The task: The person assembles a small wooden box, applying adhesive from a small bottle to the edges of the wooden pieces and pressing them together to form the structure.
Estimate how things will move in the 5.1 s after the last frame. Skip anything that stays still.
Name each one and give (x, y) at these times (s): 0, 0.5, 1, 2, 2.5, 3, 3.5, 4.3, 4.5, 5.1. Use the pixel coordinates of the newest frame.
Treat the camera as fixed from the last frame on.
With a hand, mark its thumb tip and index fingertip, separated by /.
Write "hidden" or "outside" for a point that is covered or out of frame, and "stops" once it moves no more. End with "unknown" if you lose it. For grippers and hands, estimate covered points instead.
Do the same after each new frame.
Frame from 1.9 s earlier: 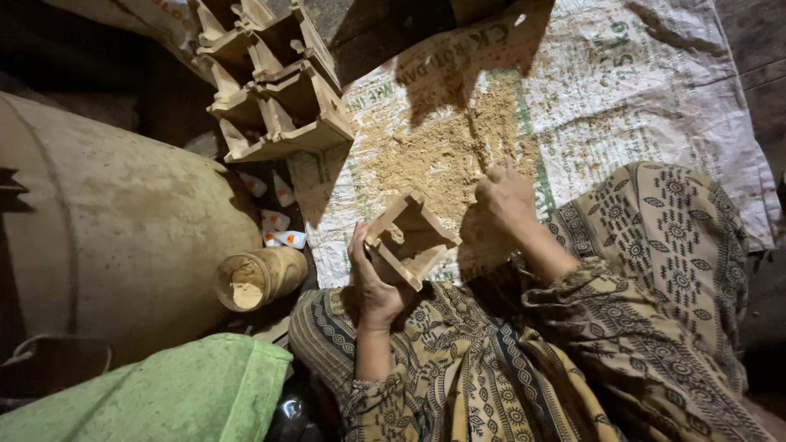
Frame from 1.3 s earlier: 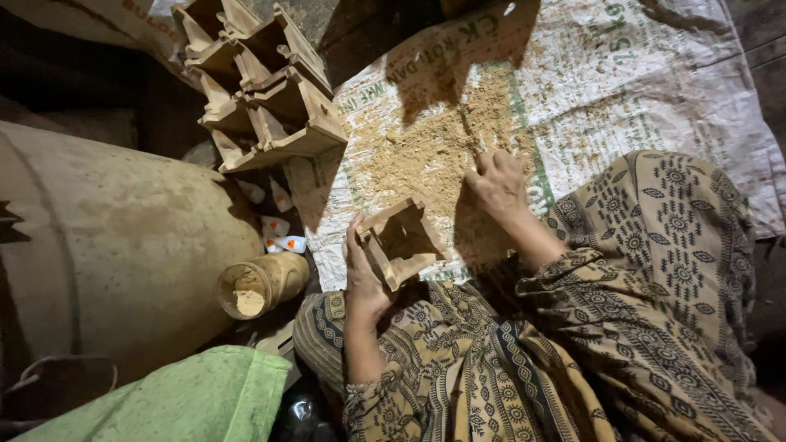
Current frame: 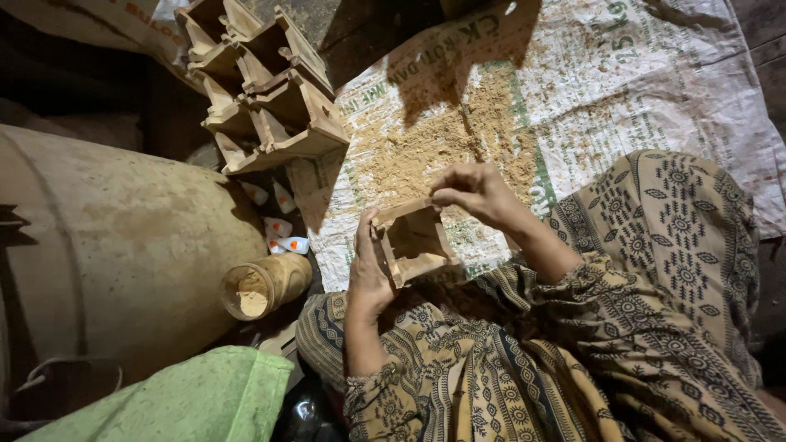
small wooden box: (413, 243) (409, 243) (421, 240) (413, 246) (421, 228) (417, 228) (416, 226) (408, 225) stops
left hand: (416, 271)/(371, 212) (410, 273)/(368, 215) (431, 271)/(377, 209) (424, 265)/(385, 209) (429, 264)/(377, 202) (426, 264)/(375, 204) (417, 261)/(366, 207) (412, 248)/(355, 209) (426, 262)/(363, 213) (411, 264)/(361, 223)
right hand: (432, 199)/(430, 189) (431, 206)/(428, 190) (479, 190)/(477, 189) (405, 241)/(387, 212) (479, 199)/(478, 200) (469, 199)/(474, 199) (465, 233)/(466, 235) (487, 206)/(488, 206) (533, 185)/(532, 177) (479, 218)/(481, 221)

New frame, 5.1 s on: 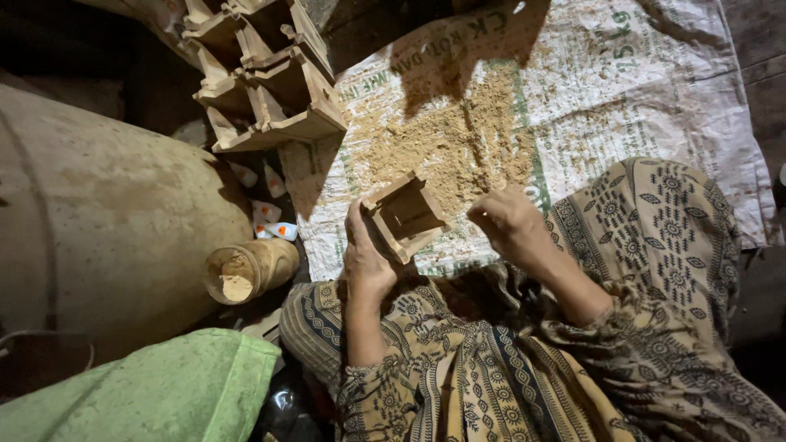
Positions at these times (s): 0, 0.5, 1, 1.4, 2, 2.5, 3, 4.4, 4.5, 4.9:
small wooden box: (404, 217) (405, 218) (409, 218) (401, 216) (411, 214) (419, 211) (414, 212) (394, 217) stops
left hand: (404, 258)/(357, 213) (416, 257)/(359, 208) (420, 252)/(362, 202) (422, 252)/(359, 201) (406, 250)/(366, 196) (409, 246)/(379, 192) (417, 248)/(371, 197) (382, 256)/(349, 205) (374, 263)/(347, 204) (376, 257)/(351, 208)
right hand: (475, 216)/(477, 219) (467, 224)/(455, 224) (470, 226)/(458, 229) (500, 209)/(499, 210) (481, 206)/(482, 210) (432, 243)/(430, 245) (443, 251)/(420, 243) (722, 168)/(736, 148) (783, 188)/outside outside

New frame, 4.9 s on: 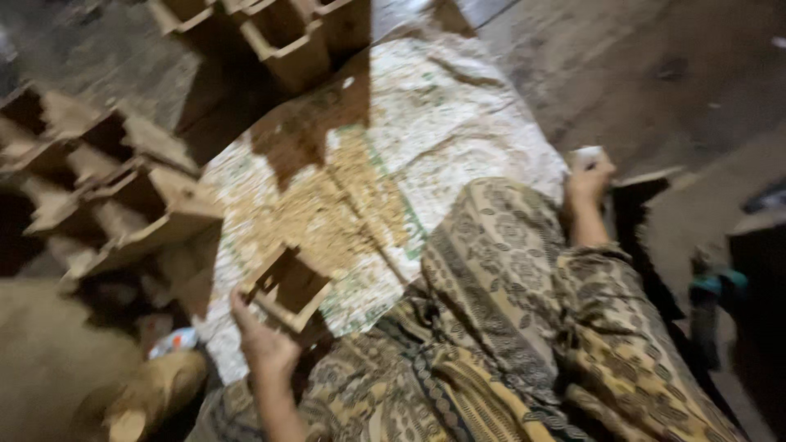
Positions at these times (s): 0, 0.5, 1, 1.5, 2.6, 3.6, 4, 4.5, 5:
small wooden box: (287, 287) (292, 281) (297, 280) (298, 282) (294, 283) (297, 281) stops
small white glue bottle: (587, 157) (396, 236) (361, 263) (358, 267) (359, 270) (333, 306) (330, 310) (342, 281) (301, 268)
left hand: (276, 331)/(238, 290) (298, 321)/(238, 292) (312, 324)/(250, 295) (309, 324)/(250, 295) (302, 321)/(240, 283) (292, 325)/(249, 277) (296, 323)/(253, 273) (302, 320)/(260, 269) (282, 333)/(256, 274)
right hand: (578, 154)/(582, 148) (401, 247)/(398, 230) (368, 264)/(368, 257) (366, 263)/(363, 260) (366, 272)/(366, 264) (351, 292)/(335, 298) (347, 289)/(337, 300) (349, 276)/(349, 272) (314, 259)/(303, 261)

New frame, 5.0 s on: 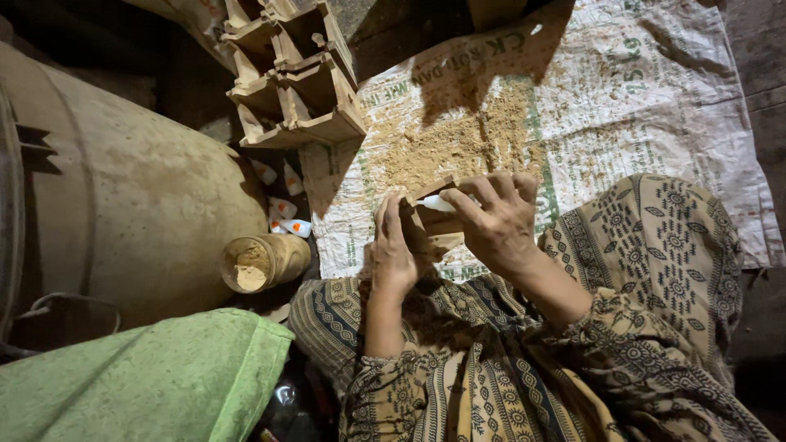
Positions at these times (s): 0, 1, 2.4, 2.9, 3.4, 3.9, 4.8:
small wooden box: (431, 217) (429, 220) (435, 219) (442, 234) (446, 236) (446, 235) (423, 239)
small white glue bottle: (437, 203) (432, 202) (776, 179) (519, 186) (477, 198) (478, 196) outside
left hand: (397, 256)/(397, 194) (400, 255)/(397, 195) (416, 256)/(393, 201) (437, 278)/(396, 216) (433, 277)/(400, 217) (437, 278)/(401, 220) (419, 275)/(405, 203)
right hand: (458, 198)/(449, 196) (453, 196)/(444, 198) (776, 173)/(762, 183) (531, 195)/(533, 179) (493, 200)/(491, 191) (498, 194)/(493, 191) (781, 155)/(774, 149)

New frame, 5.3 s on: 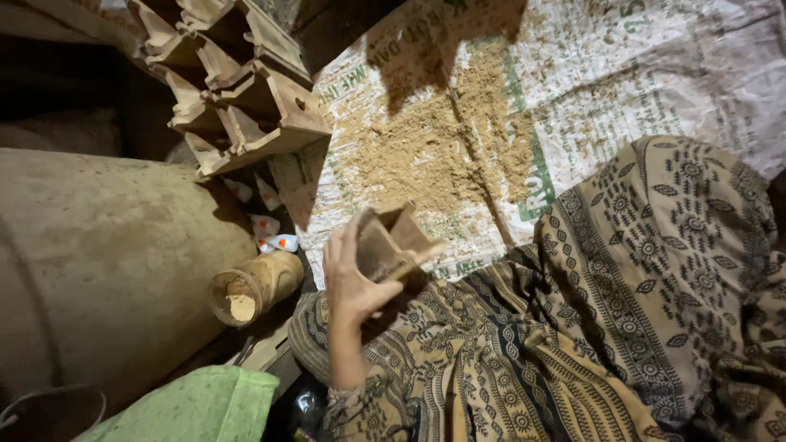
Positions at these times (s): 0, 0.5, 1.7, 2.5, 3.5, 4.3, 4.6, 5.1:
small wooden box: (393, 244) (345, 244) (356, 244) (366, 232) (352, 244) (380, 234) (383, 237) (375, 238)
left hand: (399, 282)/(356, 213) (314, 264)/(324, 236) (394, 269)/(326, 258) (346, 265)/(367, 235) (367, 260)/(362, 260) (404, 257)/(386, 252) (409, 261)/(386, 257) (393, 253)/(377, 253)

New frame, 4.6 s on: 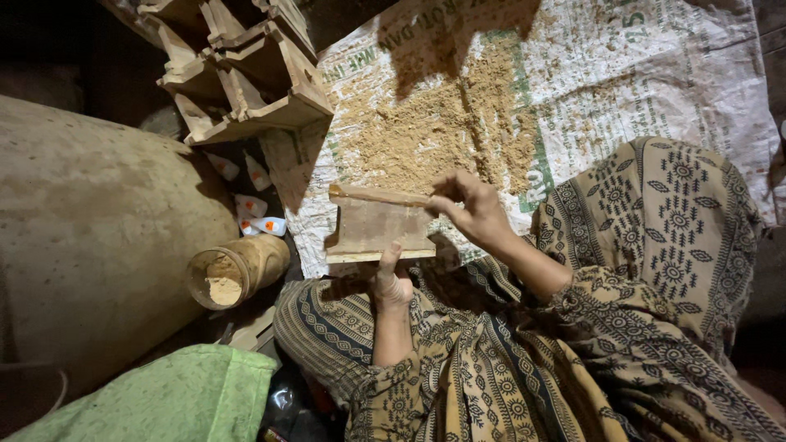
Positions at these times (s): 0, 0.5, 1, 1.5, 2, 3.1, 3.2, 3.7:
left hand: (407, 250)/(382, 246) (391, 241)/(372, 242) (406, 245)/(387, 242) (412, 245)/(390, 241) (396, 240)/(378, 242) (398, 243)/(383, 240) (396, 243)/(381, 241) (413, 238)/(393, 234)
right hand: (427, 200)/(433, 187) (479, 185)/(483, 185) (429, 207)/(437, 204) (440, 186)/(443, 181) (464, 188)/(468, 184) (473, 189)/(475, 189) (473, 188)/(475, 187) (424, 209)/(432, 207)

